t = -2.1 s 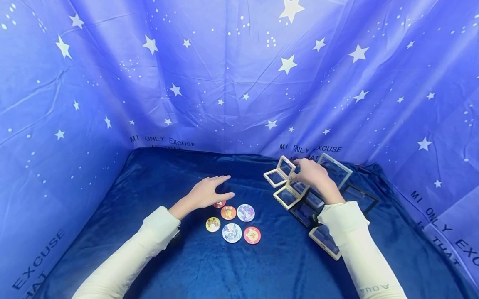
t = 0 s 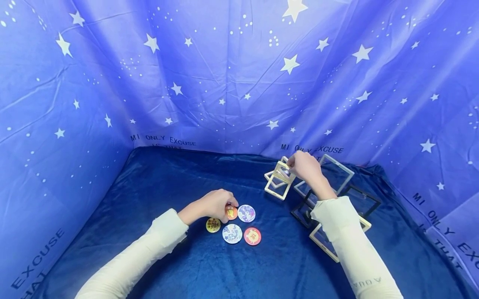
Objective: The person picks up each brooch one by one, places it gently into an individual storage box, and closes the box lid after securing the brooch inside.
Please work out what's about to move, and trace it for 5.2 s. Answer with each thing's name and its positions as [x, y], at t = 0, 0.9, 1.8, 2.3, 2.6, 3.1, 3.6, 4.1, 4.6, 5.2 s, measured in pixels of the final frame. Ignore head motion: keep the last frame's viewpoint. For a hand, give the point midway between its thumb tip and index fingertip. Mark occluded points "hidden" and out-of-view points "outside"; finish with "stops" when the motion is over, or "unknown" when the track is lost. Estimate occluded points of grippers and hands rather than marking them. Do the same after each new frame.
orange round brooch: [231, 213] [231, 203] [244, 183] [246, 184] [246, 186] stops
small pale yellow hinged box: [280, 180] [254, 178] [249, 182] stops
left hand: [239, 215] [239, 206] [253, 185] [254, 186] [255, 188] [254, 189] [254, 190] [254, 190] [255, 188] [247, 161]
right hand: [301, 169] [272, 163] [256, 169] [254, 169] [253, 169] [259, 169] [257, 170] [258, 170] [256, 171] [261, 164]

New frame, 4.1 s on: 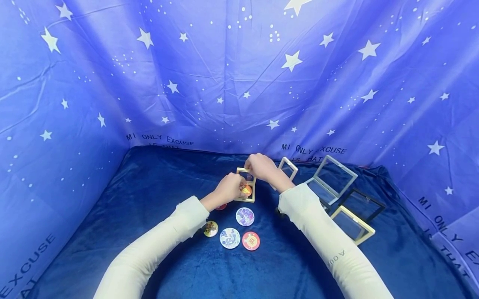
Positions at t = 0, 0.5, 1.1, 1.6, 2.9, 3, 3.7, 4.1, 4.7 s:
left hand: [253, 192] [255, 191] [246, 162] [244, 171] [246, 177] [247, 177] [247, 179] [246, 180] [246, 183]
right hand: [257, 172] [255, 173] [261, 166] [262, 173] [259, 179] [259, 179] [259, 180] [259, 180] [259, 184]

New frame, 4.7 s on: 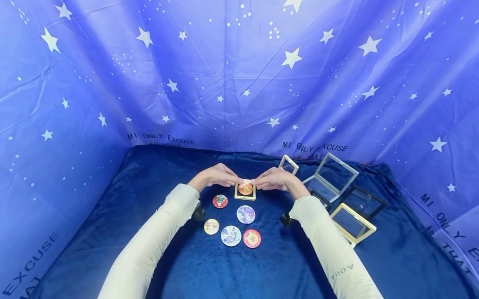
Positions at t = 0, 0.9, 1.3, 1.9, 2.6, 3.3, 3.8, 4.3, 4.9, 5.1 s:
left hand: [246, 181] [246, 185] [246, 186] [245, 187] [246, 190] [247, 192] [247, 192] [247, 191] [242, 188] [242, 190]
right hand: [259, 182] [260, 187] [260, 188] [259, 189] [259, 192] [260, 194] [260, 195] [260, 195] [262, 189] [265, 183]

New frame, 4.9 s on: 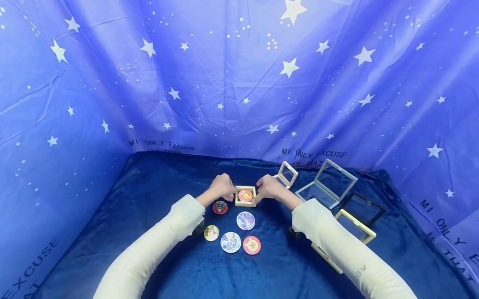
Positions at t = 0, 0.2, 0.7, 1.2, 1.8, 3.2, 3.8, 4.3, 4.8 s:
orange round brooch: [245, 196] [246, 196] [246, 195] [239, 191] [204, 175] [160, 179] [157, 182] stops
small pale yellow hinged box: [245, 196] [246, 196] [245, 196] [239, 192] [204, 175] [160, 180] [158, 182] stops
small black hinged box: hidden hidden [311, 216] [311, 216] [311, 216] [311, 216] [299, 200] [289, 188] [268, 182]
left hand: [241, 193] [242, 195] [243, 195] [236, 191] [201, 174] [154, 180] [151, 183] stops
right hand: [262, 194] [264, 189] [287, 175] [315, 190] [328, 206] [332, 208] unknown

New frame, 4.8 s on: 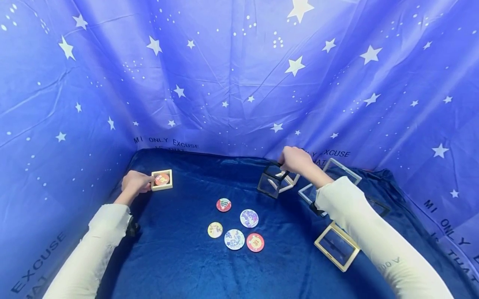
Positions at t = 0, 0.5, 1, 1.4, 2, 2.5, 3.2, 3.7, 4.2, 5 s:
small black hinged box: [272, 180] [254, 184] [250, 187] [249, 187] [248, 188] [248, 189] [249, 189] stops
red Christmas tree brooch: [224, 205] [224, 205] [224, 205] [224, 205] [224, 205] [224, 205] [224, 204] [227, 202] [238, 192] [249, 193]
left hand: [156, 181] [157, 180] [159, 183] [170, 169] [217, 183] [229, 202] [232, 208] [234, 204] [246, 194] [257, 194]
right hand: [286, 168] [269, 172] [260, 174] [257, 174] stops

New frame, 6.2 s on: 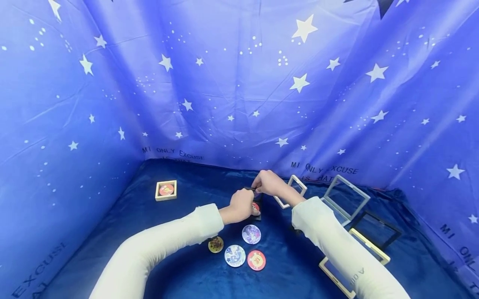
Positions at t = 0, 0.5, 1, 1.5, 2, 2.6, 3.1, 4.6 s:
left hand: [261, 211] [261, 209] [258, 194] [251, 183] [251, 188] [251, 191] [251, 191] [251, 197]
right hand: [259, 191] [260, 190] [261, 185] [269, 187] [268, 191] [267, 193] [266, 193] [265, 199]

